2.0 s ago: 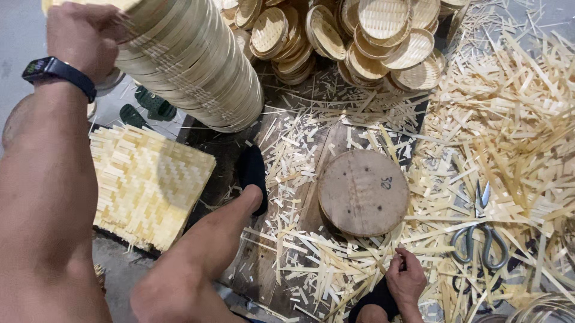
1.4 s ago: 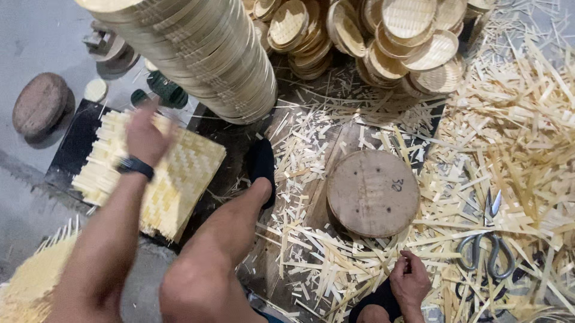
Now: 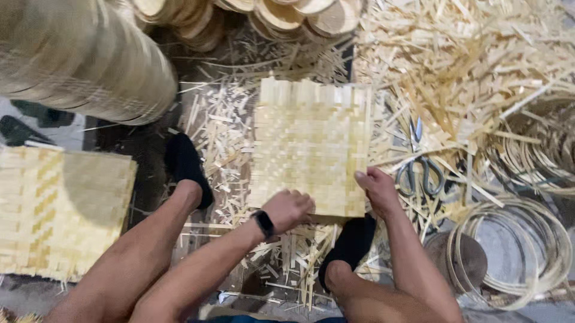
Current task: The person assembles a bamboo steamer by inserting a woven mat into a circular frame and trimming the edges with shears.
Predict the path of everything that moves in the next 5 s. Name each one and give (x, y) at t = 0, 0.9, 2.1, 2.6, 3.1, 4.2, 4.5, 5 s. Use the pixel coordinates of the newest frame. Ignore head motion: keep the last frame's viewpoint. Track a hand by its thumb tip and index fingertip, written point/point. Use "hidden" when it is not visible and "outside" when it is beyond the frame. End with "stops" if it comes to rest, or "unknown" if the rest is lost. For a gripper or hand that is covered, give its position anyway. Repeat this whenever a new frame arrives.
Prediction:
thin bamboo hoop: hidden hidden (360, 231) (382, 274) (344, 147) (315, 149) (314, 155) (313, 157)
left hand: (311, 216)/(309, 206) (250, 150)/(232, 143) (324, 161)/(336, 156) (326, 147)/(328, 194) (252, 126)/(268, 132) (259, 138)/(264, 137) (270, 153)/(267, 148) (270, 154)/(265, 150)
right hand: (360, 175)/(358, 174) (450, 206)/(470, 204) (395, 213)/(410, 185) (332, 194)/(347, 201) (457, 138)/(418, 150) (369, 149)/(373, 146) (362, 155)/(366, 143) (359, 159)/(362, 155)

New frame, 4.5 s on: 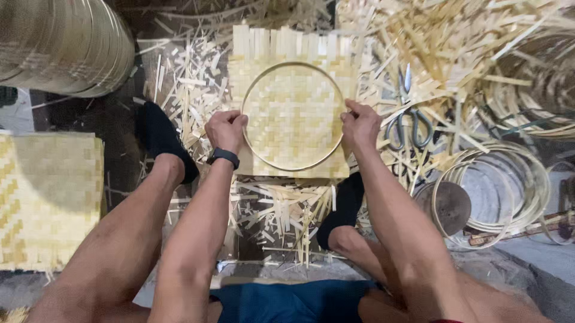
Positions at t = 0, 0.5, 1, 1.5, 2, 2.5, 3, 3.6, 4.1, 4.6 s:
woven bamboo mat: (292, 106) (292, 106) (292, 106) (292, 106) (300, 102) (289, 119) (289, 125) (285, 136) (294, 123) (282, 126)
thin bamboo hoop: (293, 117) (292, 119) (291, 116) (288, 120) (298, 121) (291, 127) (289, 131) (285, 140) (293, 130) (281, 127)
left hand: (243, 117)/(238, 112) (243, 118)/(237, 114) (242, 118)/(237, 113) (240, 120)/(235, 117) (293, 71)/(291, 68) (287, 73)/(286, 79) (288, 76)/(275, 90) (254, 87)/(249, 107) (271, 80)/(260, 94) (229, 114)/(210, 108)
right hand: (345, 113)/(349, 100) (341, 118)/(344, 113) (341, 116)/(345, 112) (336, 119)/(340, 116) (267, 170)/(267, 143) (301, 77)/(302, 70) (321, 79)/(321, 90) (322, 86)/(320, 101) (264, 176)/(264, 147) (380, 123)/(388, 110)

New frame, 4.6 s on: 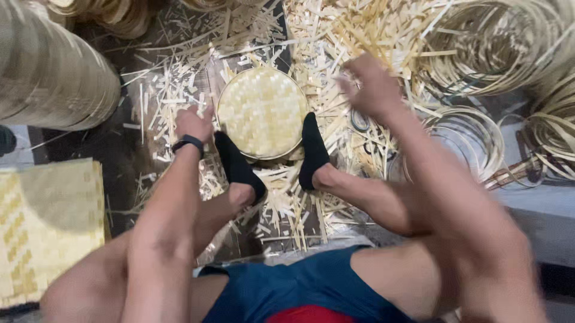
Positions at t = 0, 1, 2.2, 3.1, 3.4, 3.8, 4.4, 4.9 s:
woven bamboo mat: (262, 112) (266, 100) (283, 122) (278, 112) (281, 115) (279, 121) (278, 128) (280, 127)
thin bamboo hoop: (262, 114) (267, 112) (285, 132) (282, 117) (282, 118) (279, 124) (277, 131) (280, 129)
round wooden mold: hidden hidden (286, 135) (280, 115) (281, 116) (280, 122) (278, 131) (280, 129)
left hand: (213, 106)/(196, 104) (187, 96)/(199, 91) (302, 97)/(296, 95) (272, 127)/(246, 103) (270, 127)/(258, 97) (266, 127)/(263, 96) (263, 106)/(255, 97) (264, 91)/(256, 72)
right hand: (340, 82)/(345, 70) (347, 85)/(333, 82) (313, 115)/(313, 118) (290, 108)/(279, 83) (301, 114)/(294, 91) (320, 106)/(326, 95) (299, 104)/(305, 97) (329, 97)/(330, 96)

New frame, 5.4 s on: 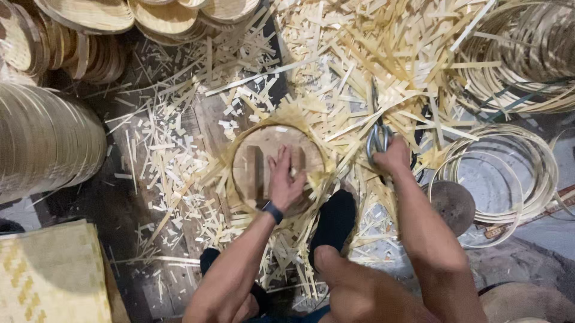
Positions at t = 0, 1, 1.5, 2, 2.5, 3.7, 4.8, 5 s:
woven bamboo mat: (277, 167) (252, 175) (258, 154) (261, 158) (262, 158) (266, 160) (263, 165) (260, 165)
thin bamboo hoop: (277, 169) (254, 175) (258, 156) (261, 159) (262, 159) (266, 162) (264, 167) (260, 167)
round wooden mold: (277, 170) (235, 173) (258, 157) (260, 160) (261, 160) (266, 162) (264, 168) (260, 168)
metal shears: (377, 130) (395, 172) (345, 174) (315, 152) (305, 142) (331, 134) (321, 133) (298, 127)
left hand: (304, 169)/(286, 139) (241, 185)/(229, 153) (289, 164)/(277, 138) (289, 167)/(278, 140) (288, 173)/(285, 144) (292, 191)/(290, 164) (292, 151)/(249, 143) (297, 151)/(255, 145)
right hand: (377, 157)/(390, 144) (382, 166)/(384, 177) (345, 185)/(360, 178) (326, 164)/(344, 159) (326, 149)/(341, 142) (358, 138)/(358, 132) (334, 140)/(349, 126) (323, 135)/(333, 127)

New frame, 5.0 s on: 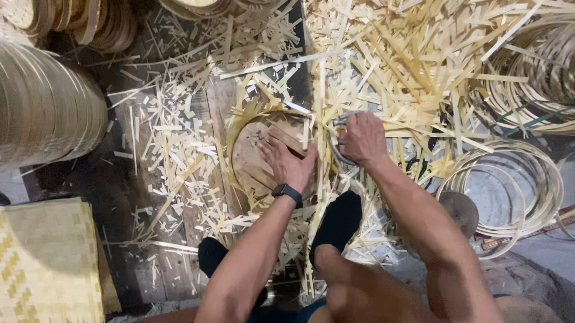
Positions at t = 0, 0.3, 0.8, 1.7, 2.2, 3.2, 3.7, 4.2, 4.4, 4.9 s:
metal shears: (327, 124) (345, 132) (343, 132) (343, 136) (340, 130) (346, 138) (350, 146) (334, 130) (321, 127) (398, 137)
left hand: (315, 147)/(270, 135) (317, 160)/(276, 133) (314, 175)/(286, 135) (300, 182)/(303, 148) (292, 188)/(309, 163) (310, 155)/(268, 140) (315, 158)/(273, 134) (313, 173)/(284, 135) (313, 176)/(285, 134) (263, 107)/(257, 109)
right hand: (342, 135)/(353, 127) (355, 143)/(372, 134) (358, 142)/(368, 130) (357, 138)/(364, 128) (354, 143)/(359, 134) (362, 140)/(366, 133) (358, 148)/(364, 135) (365, 136)/(368, 127) (352, 130)/(356, 124) (371, 153)/(372, 151)

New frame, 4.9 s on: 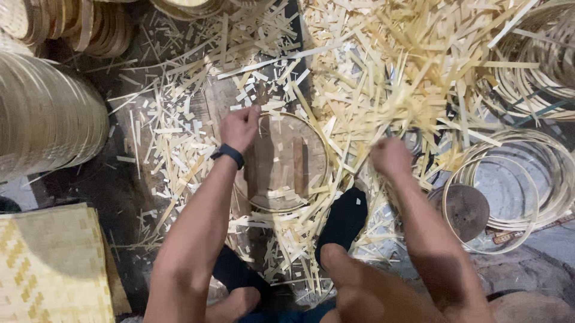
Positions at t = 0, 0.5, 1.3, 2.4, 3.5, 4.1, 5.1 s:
woven bamboo mat: (280, 161) (290, 166) (285, 164) (281, 154) (307, 141) (238, 132) (279, 163)
thin bamboo hoop: (280, 161) (290, 166) (285, 164) (281, 154) (304, 149) (238, 132) (278, 159)
round wooden mold: (280, 162) (290, 166) (285, 164) (281, 154) (315, 166) (316, 144) (281, 92)
left hand: (259, 106)/(253, 109) (287, 117)/(280, 115) (243, 153)/(238, 153) (263, 195)/(261, 198) (285, 187)/(281, 162) (159, 104)/(173, 113) (283, 108)/(280, 102)
right hand: (372, 148)/(373, 147) (325, 146)/(331, 144) (327, 167)/(330, 167) (325, 171)/(330, 172) (309, 167)/(309, 142) (321, 168)/(313, 161) (304, 115)/(309, 113)

